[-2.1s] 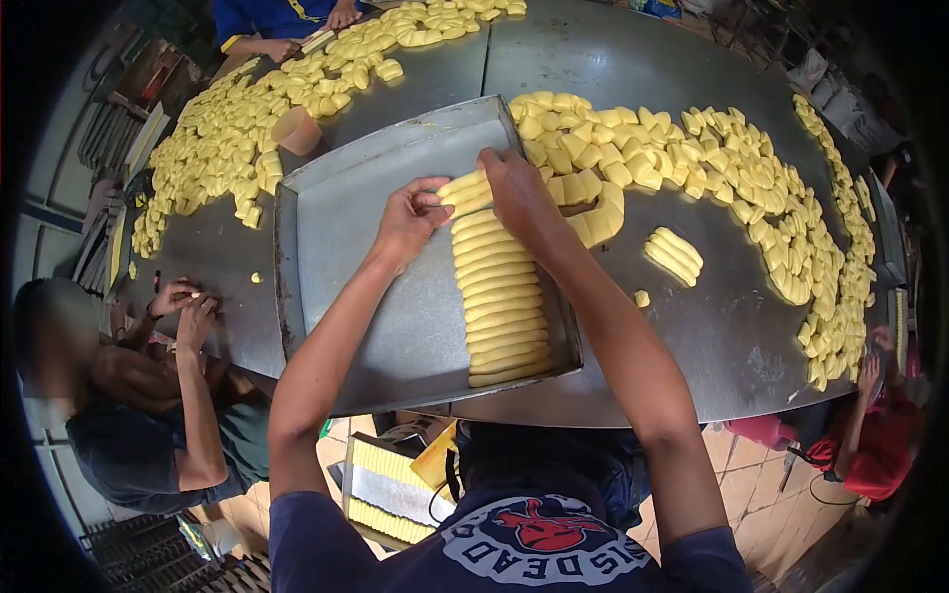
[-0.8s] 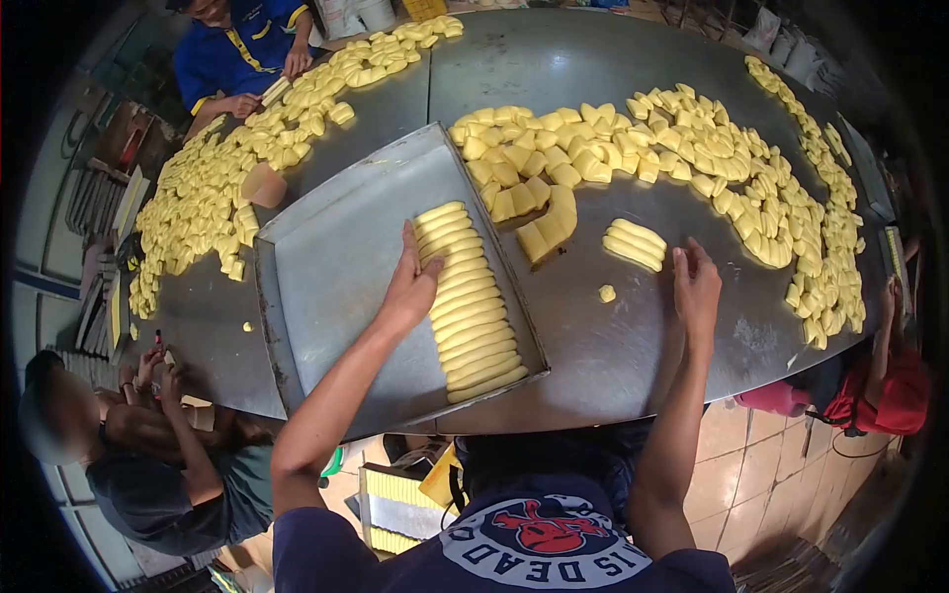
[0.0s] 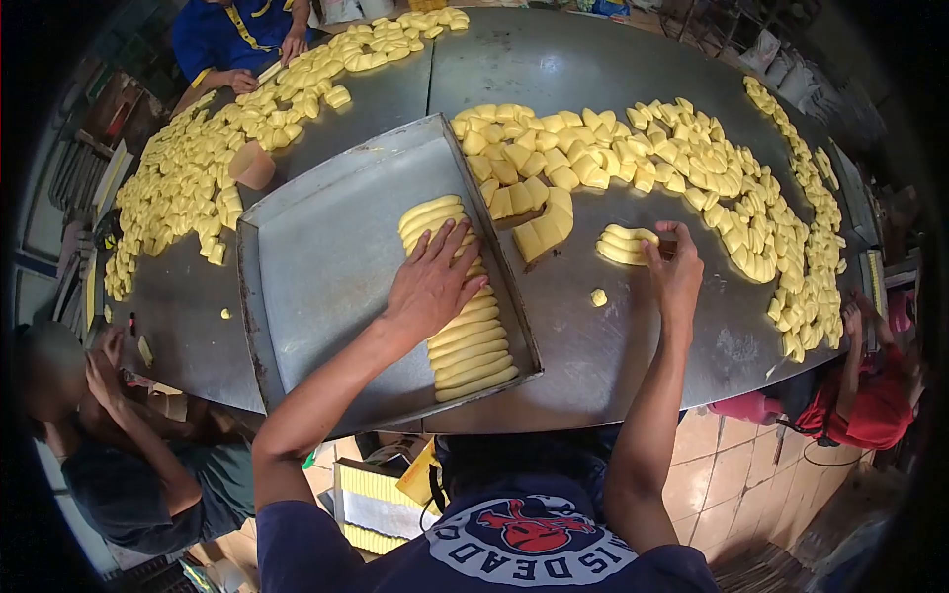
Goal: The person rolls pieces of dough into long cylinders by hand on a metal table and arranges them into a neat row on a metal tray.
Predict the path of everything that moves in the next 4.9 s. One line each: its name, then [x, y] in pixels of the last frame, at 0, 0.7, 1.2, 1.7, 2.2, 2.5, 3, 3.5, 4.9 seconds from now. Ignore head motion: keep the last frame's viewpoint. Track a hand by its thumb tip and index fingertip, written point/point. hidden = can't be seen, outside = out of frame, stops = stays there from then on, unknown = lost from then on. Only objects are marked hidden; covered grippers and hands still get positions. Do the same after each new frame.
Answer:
bunch of yellow dough rolls: [626, 245] [484, 148] [408, 177] [412, 197] [424, 191] [460, 186] [476, 194] stops
curved strip of cut dough: [546, 225] [546, 225] [546, 225] [546, 225] [546, 225] [546, 225] [551, 206] [544, 178] [719, 315]
left hand: [480, 279]/[472, 241] [429, 197]/[433, 180] [394, 183]/[391, 176] [397, 210]/[391, 195] [396, 218]/[391, 182] [433, 217]/[419, 177] [461, 223]/[450, 188] [455, 202]/[452, 180] [524, 127]/[491, 100]
right hand: [648, 241]/[657, 234] [506, 135]/[511, 117] [432, 167]/[424, 150] [440, 184]/[433, 171] [431, 238]/[429, 196] [449, 227]/[446, 197] [499, 231]/[514, 187] [534, 172]/[532, 167] [496, 147]/[523, 157]

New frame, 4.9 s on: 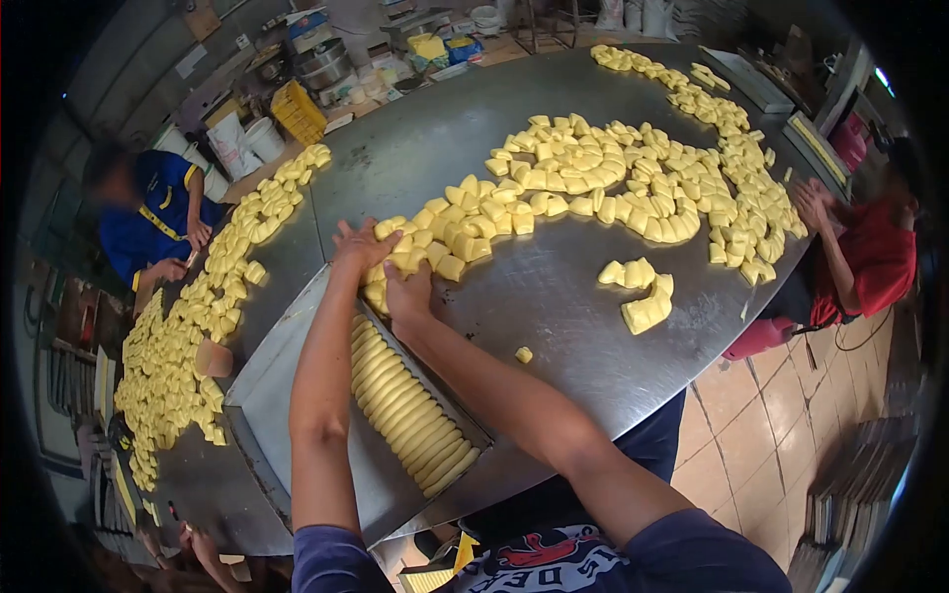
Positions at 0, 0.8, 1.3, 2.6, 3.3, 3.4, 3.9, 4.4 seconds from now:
clump of yellow dough chunks: [393, 262] [527, 238] [541, 261] stops
yellow dough piece: hidden hidden hidden [640, 320] [635, 356] [625, 388] [633, 397] [628, 397]
left hand: [402, 234]/[369, 222] [518, 226]/[491, 210] [420, 310]/[391, 263] [476, 405]/[468, 361] [573, 415]/[582, 402] [581, 411]/[590, 394] [617, 401]/[621, 380] [612, 396]/[616, 377]
right hand: [385, 266]/[416, 259] [528, 223]/[545, 191] [610, 250]/[619, 229] [582, 329]/[582, 308] [640, 363]/[636, 348] [630, 395]/[624, 379] [632, 412]/[637, 381] [631, 405]/[636, 380]

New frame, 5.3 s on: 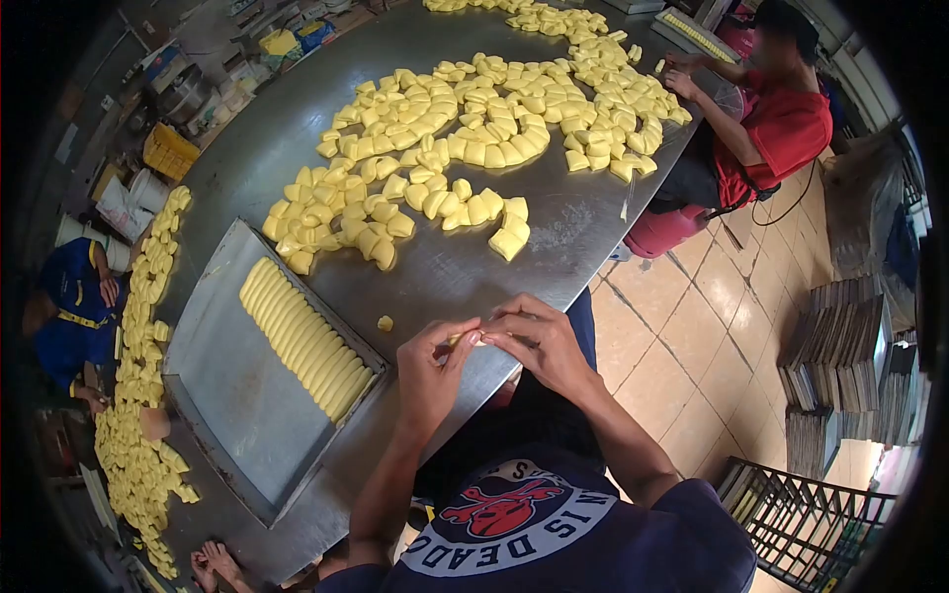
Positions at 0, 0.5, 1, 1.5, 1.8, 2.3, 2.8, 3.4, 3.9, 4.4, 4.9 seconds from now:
yellow dough piece: [472, 338] [486, 323] [492, 332] stops
left hand: [473, 337]/[475, 318] [473, 325]/[474, 317] [476, 327]/[470, 320] [477, 328]/[449, 311] [462, 327]/[450, 311] [476, 329]/[461, 315] [475, 330]/[457, 310] [483, 334]/[466, 315] [485, 332]/[462, 315] [486, 326]/[463, 314] [486, 324]/[456, 309]
right hand: [490, 343]/[481, 320] [497, 316]/[491, 307] [502, 318]/[503, 308] [510, 323]/[536, 306] [528, 328]/[532, 317] [515, 322]/[520, 315] [527, 327]/[529, 318] [520, 334]/[527, 323] [510, 328]/[528, 319] [505, 316]/[529, 304] [498, 320]/[523, 307]

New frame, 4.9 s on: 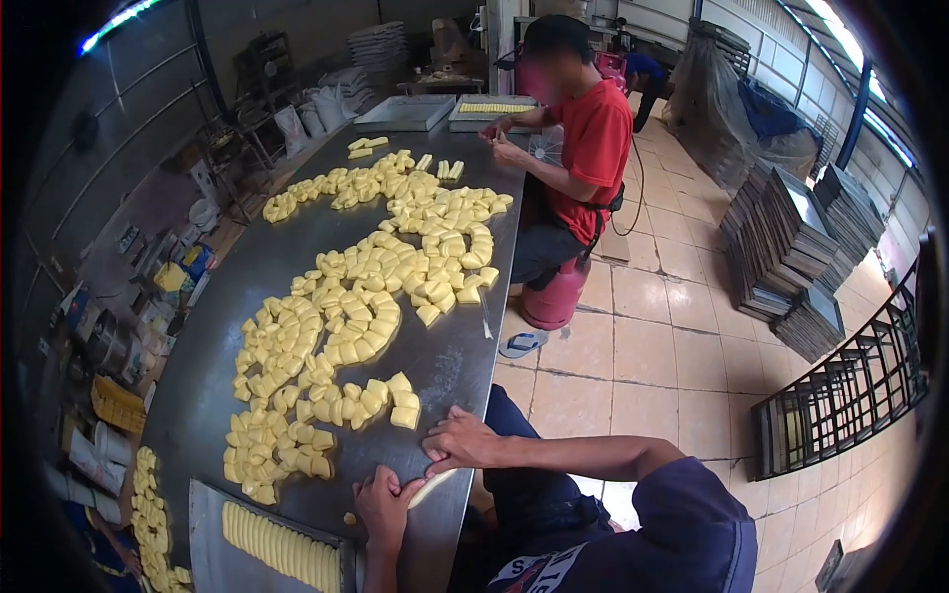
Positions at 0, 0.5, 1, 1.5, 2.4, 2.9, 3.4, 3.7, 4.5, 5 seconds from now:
yellow dough piece: [430, 485] [427, 485] [425, 484] [426, 480] [404, 467] stops
yellow dough piece: hidden hidden hidden [401, 418] [398, 415] [428, 432] [419, 487] [418, 492] [417, 495] [431, 504]
left hand: [425, 484]/[394, 485] [420, 484]/[390, 487] [413, 481]/[383, 487] [405, 483]/[380, 491] [421, 485]/[401, 460] [390, 511]/[381, 497] [413, 498]/[401, 477] [415, 500]/[411, 484] [416, 505]/[408, 487] [414, 510]/[410, 502]
right hand: [428, 478]/[443, 457] [425, 480]/[442, 460] [421, 482]/[440, 462] [425, 467]/[445, 446] [410, 443]/[399, 434] [427, 429]/[427, 420] [428, 503]/[404, 479] [421, 505]/[408, 484] [424, 503]/[406, 488] [422, 496]/[417, 491]

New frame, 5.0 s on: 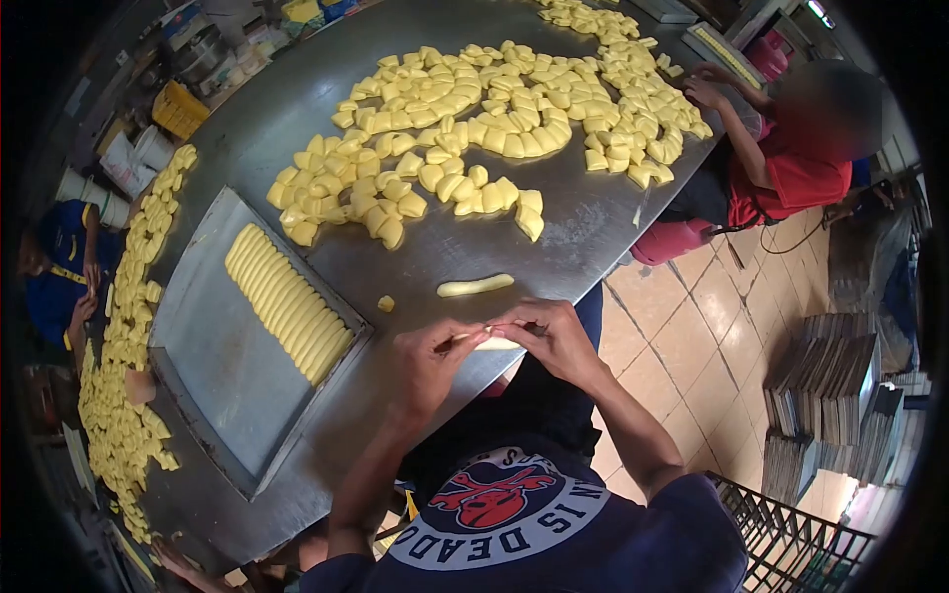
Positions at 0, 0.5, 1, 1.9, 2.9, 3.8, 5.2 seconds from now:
yellow dough piece: [492, 341] [485, 342] [489, 341] [491, 338] [485, 336] [484, 332] [481, 323]
left hand: [475, 338]/[476, 327] [472, 335]/[468, 327] [470, 328]/[442, 314] [476, 336]/[457, 318] [474, 328]/[448, 319] [479, 326]/[444, 313] [456, 325]/[450, 312]
right hand: [499, 329]/[494, 320] [491, 335]/[492, 323] [503, 315]/[530, 302] [510, 342]/[523, 337] [497, 325]/[520, 318] [492, 322]/[525, 309] [508, 320]/[512, 308]

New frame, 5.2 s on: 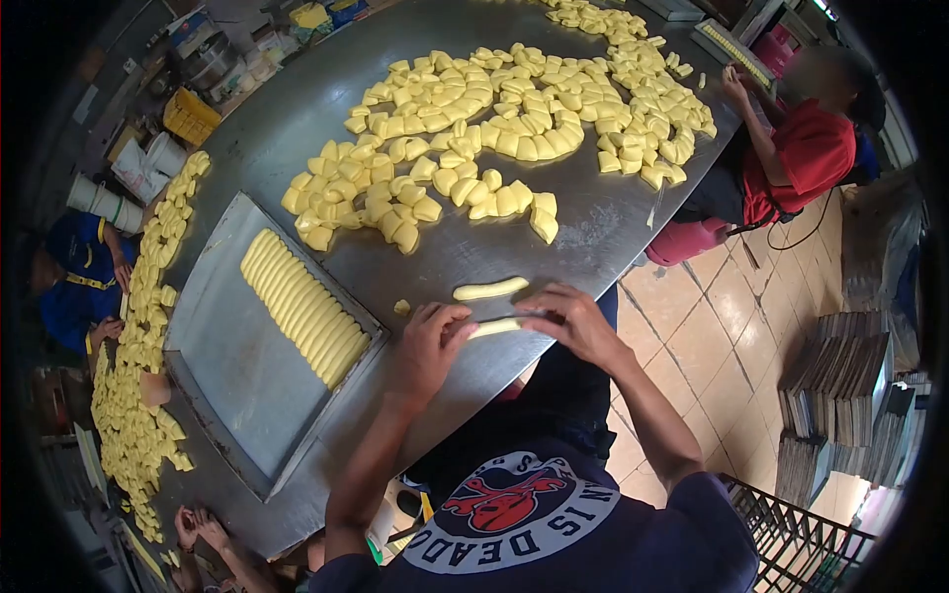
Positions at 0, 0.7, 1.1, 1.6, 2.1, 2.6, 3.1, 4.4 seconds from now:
yellow dough piece: [497, 326] [489, 302] stops
yellow dough piece: [544, 227] [544, 227] [544, 227] [545, 226] [559, 267] [506, 321] [501, 320] [499, 333]
left hand: [472, 328]/[465, 315] [477, 309]/[474, 281] [463, 310]/[461, 284] [531, 330]/[528, 280] [482, 325]/[483, 304] [499, 323]/[492, 297] [488, 315]/[494, 300] [484, 326]/[486, 317]
right hand: [524, 323]/[528, 311] [508, 312]/[501, 280] [522, 301]/[512, 276] [538, 247]/[548, 217] [569, 263]/[561, 251] [513, 342]/[503, 300] [518, 326]/[516, 306] [508, 334]/[502, 317]

